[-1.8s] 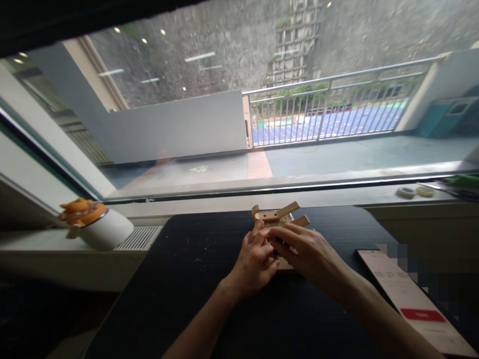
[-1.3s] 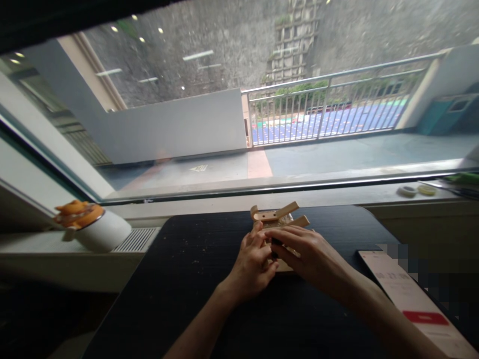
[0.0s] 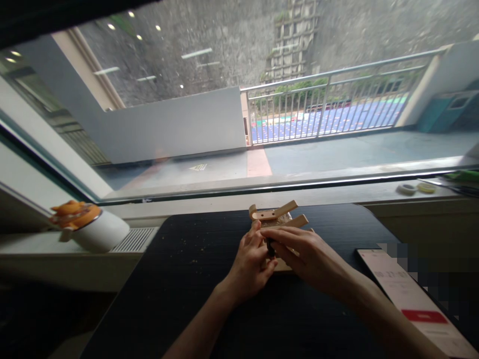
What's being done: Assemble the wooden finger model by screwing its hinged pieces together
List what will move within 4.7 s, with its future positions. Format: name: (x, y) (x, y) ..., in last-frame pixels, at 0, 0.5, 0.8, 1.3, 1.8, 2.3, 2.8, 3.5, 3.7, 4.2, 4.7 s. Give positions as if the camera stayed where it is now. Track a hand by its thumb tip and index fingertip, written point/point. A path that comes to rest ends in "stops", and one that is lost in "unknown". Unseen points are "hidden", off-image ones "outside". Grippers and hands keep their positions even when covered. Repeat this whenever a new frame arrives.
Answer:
left hand: (273, 261)/(279, 252) (274, 262)/(279, 252) (274, 262)/(279, 253) (275, 262)/(279, 253) (274, 262)/(278, 257) (274, 261)/(279, 255) (273, 263)/(278, 256) (278, 274)/(278, 256) (275, 263)/(278, 262) (275, 259)/(275, 268) (276, 259)/(280, 263)
right hand: (275, 243)/(257, 233) (272, 243)/(263, 237) (275, 248)/(259, 234) (275, 245)/(263, 236) (279, 246)/(263, 238) (277, 242)/(269, 236) (273, 244)/(263, 238) (272, 244)/(260, 238) (272, 244)/(262, 238) (272, 240)/(262, 243) (270, 245)/(259, 240)

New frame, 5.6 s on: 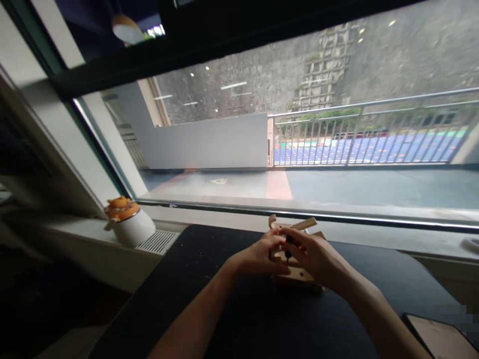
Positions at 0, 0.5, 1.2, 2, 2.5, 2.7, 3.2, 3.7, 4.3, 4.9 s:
left hand: (288, 274)/(293, 251) (298, 262)/(295, 256) (295, 264)/(295, 260) (295, 265)/(293, 264) (296, 266)/(296, 264) stops
right hand: (287, 243)/(276, 229) (291, 239)/(284, 237) (288, 238)/(283, 241) (290, 240)/(282, 242) (291, 241)/(287, 245) (291, 242)/(283, 240) (291, 241)/(287, 248) (294, 242)/(283, 246) (293, 245)/(284, 247) (291, 244)/(282, 241)

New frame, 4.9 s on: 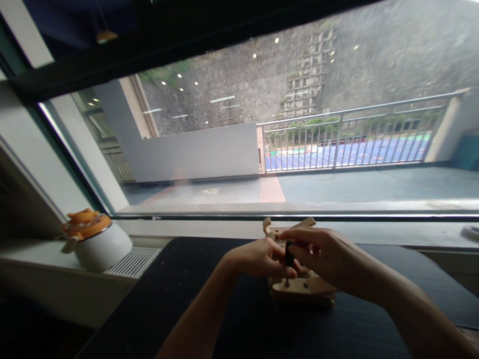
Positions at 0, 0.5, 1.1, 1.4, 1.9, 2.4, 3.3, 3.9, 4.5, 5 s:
right hand: (291, 247)/(279, 245) (290, 246)/(285, 251) (288, 246)/(282, 251) (287, 246)/(286, 249) (289, 246)/(284, 253) (291, 247)/(284, 256) (291, 246)/(282, 249) (288, 248)/(280, 241) (287, 247)/(288, 252) (289, 247)/(278, 248)

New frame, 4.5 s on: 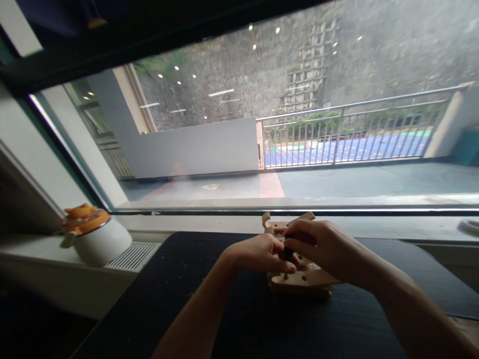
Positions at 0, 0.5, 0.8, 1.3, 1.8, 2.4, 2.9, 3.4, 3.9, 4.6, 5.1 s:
right hand: (287, 241)/(287, 245) (288, 241)/(277, 242) (287, 241)/(287, 245) (291, 240)/(278, 239) (289, 240)/(285, 244) (288, 239)/(282, 243) (288, 242)/(278, 240) (287, 241)/(286, 245) (291, 239)/(281, 242) (293, 239)/(281, 241) (288, 240)/(286, 242)

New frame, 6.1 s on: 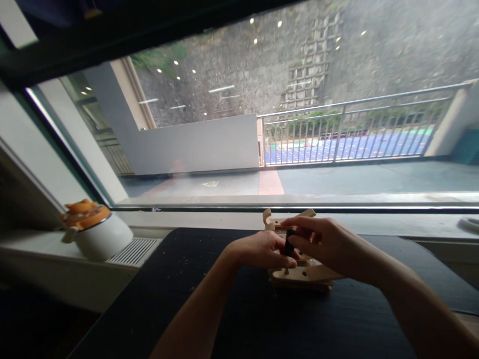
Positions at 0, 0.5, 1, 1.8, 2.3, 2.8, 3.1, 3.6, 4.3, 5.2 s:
right hand: (290, 238)/(282, 235) (288, 237)/(290, 242) (292, 236)/(281, 238) (290, 236)/(280, 238) (285, 237)/(288, 238) (289, 236)/(285, 239) (286, 236)/(293, 241) (289, 236)/(282, 240) (287, 239)/(280, 234) (292, 238)/(281, 239)

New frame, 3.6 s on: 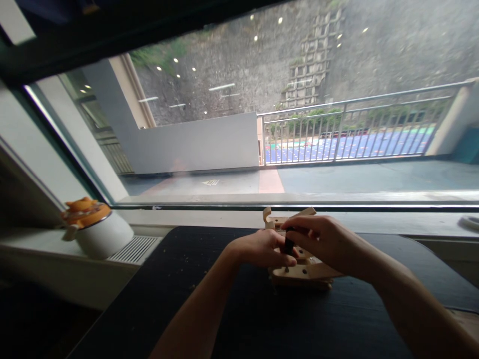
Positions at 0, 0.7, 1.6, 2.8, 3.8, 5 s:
left hand: (294, 265)/(297, 261) (295, 265)/(298, 262) (293, 266)/(296, 263) (292, 277)/(292, 234) (289, 280)/(285, 250) (292, 281)/(283, 248)

